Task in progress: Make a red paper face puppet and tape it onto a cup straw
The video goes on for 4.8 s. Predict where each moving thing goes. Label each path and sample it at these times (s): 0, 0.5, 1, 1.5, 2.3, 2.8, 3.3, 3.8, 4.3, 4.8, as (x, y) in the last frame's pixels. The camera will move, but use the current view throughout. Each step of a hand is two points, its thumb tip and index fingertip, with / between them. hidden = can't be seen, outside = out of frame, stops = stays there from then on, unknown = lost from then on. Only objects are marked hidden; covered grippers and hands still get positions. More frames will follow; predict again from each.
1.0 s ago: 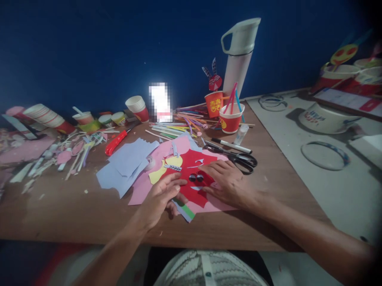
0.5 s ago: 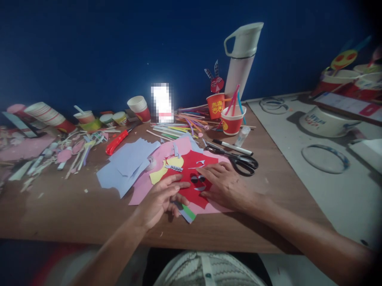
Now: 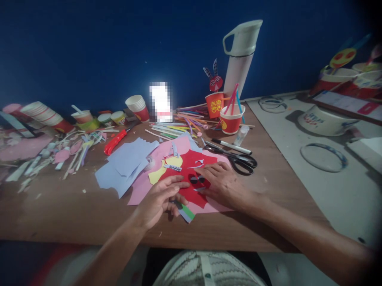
red paper face cutout: (197, 182) (197, 185) (198, 183) (200, 155) (204, 164) (207, 159) (205, 162) stops
left hand: (180, 187)/(183, 179) (184, 187)/(183, 176) (190, 185)/(190, 167) (194, 156)/(191, 141) (195, 162)/(193, 154) (201, 171)/(200, 175) (200, 170)/(198, 178) stops
right hand: (199, 189)/(195, 171) (201, 187)/(192, 176) (201, 191)/(195, 173) (218, 157)/(212, 154) (212, 165)/(217, 176) (216, 161)/(218, 173) (214, 164)/(216, 175) (210, 168)/(215, 181) stops

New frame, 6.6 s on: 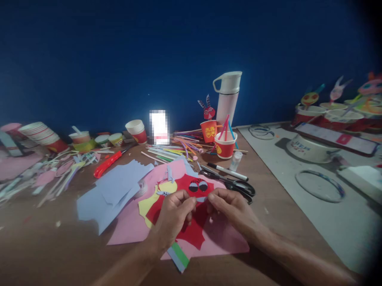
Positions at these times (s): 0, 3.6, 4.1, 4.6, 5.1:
red paper face cutout: (198, 189) (200, 202) stops

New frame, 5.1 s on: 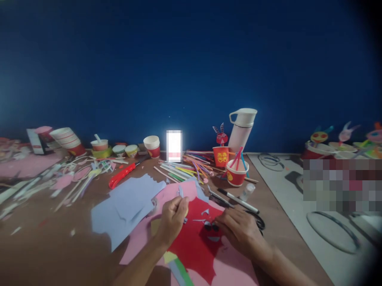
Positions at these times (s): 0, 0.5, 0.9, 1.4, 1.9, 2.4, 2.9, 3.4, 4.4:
red paper face cutout: (212, 230) (212, 230) (212, 230) (216, 236) (203, 223) (185, 207) (189, 207) (186, 211) (185, 209)
left hand: (186, 199)/(178, 213) (196, 219)/(186, 232) (190, 209)/(184, 225) (194, 204)/(194, 223) (194, 225)/(192, 228) (178, 208)/(176, 216) (172, 205)/(179, 215) (181, 214)/(175, 226) (181, 212)/(176, 225)
right hand: (219, 221)/(218, 225) (214, 239)/(210, 215) (216, 240)/(207, 216) (218, 245)/(205, 218) (199, 234)/(194, 207) (200, 210)/(200, 222) (190, 210)/(199, 222) (190, 211)/(197, 225) (190, 210)/(198, 226)

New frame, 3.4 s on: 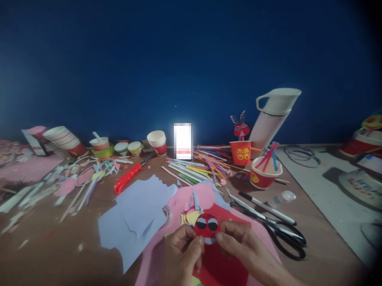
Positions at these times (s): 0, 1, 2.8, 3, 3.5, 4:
red paper face cutout: (207, 228) (206, 225) (209, 229) (204, 229) (177, 219) (189, 223)
left hand: (203, 234)/(196, 249) (203, 233)/(197, 247) (207, 235)/(200, 247) (203, 238)/(195, 250) (179, 223)/(176, 222) (185, 225)/(181, 228)
right hand: (215, 234)/(226, 251) (215, 233)/(226, 251) (227, 241)/(236, 261) (251, 235)/(255, 256) outside/(231, 272) outside

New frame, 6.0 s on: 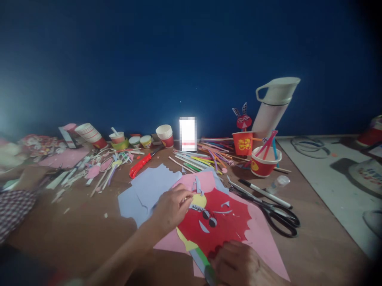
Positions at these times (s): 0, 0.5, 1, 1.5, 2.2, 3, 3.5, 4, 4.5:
patterned paper ear: (196, 208) (196, 208) (196, 208) (196, 208) (191, 206) (229, 210) (229, 208) (230, 211) hidden
pale blue paper ear: (198, 185) (198, 182) (195, 185) (197, 184) (198, 185) (198, 185) (197, 175) (204, 190) (203, 198)
left hand: (192, 197)/(195, 202) (197, 183)/(193, 187) (191, 186)/(188, 194) (195, 187)/(197, 186) (197, 189)/(197, 186) (196, 187)/(197, 185) (195, 179)/(198, 182) (199, 192)/(197, 200) (199, 195)/(204, 188)
right hand: outside/(219, 274) (216, 281)/(229, 279) (217, 266)/(225, 271) (199, 204)/(199, 203) (197, 209)/(194, 211) (228, 202)/(234, 209) (230, 201)/(233, 208) (233, 205)/(231, 204) (211, 234)/(208, 218)

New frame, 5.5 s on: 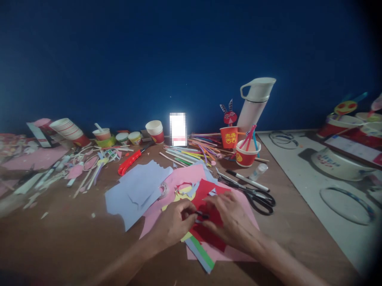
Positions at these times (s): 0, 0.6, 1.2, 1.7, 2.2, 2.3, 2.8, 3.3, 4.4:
white glue stick: (258, 172) (258, 172) (258, 172) (258, 172) (260, 178) (247, 186) (211, 226) (223, 209) (201, 211)
left hand: (193, 215)/(194, 216) (206, 228)/(211, 226) (205, 234)/(210, 232) (199, 228)/(209, 229) (201, 229)/(209, 225) (201, 228)/(208, 220) (204, 234)/(206, 220) unknown
right hand: (207, 217)/(207, 202) (229, 192)/(225, 178) (267, 189)/(263, 181) (269, 181)/(271, 172) (250, 184)/(251, 182) (242, 194)/(240, 191) (214, 232)/(212, 231) (222, 214)/(215, 206) (211, 211)/(217, 235)

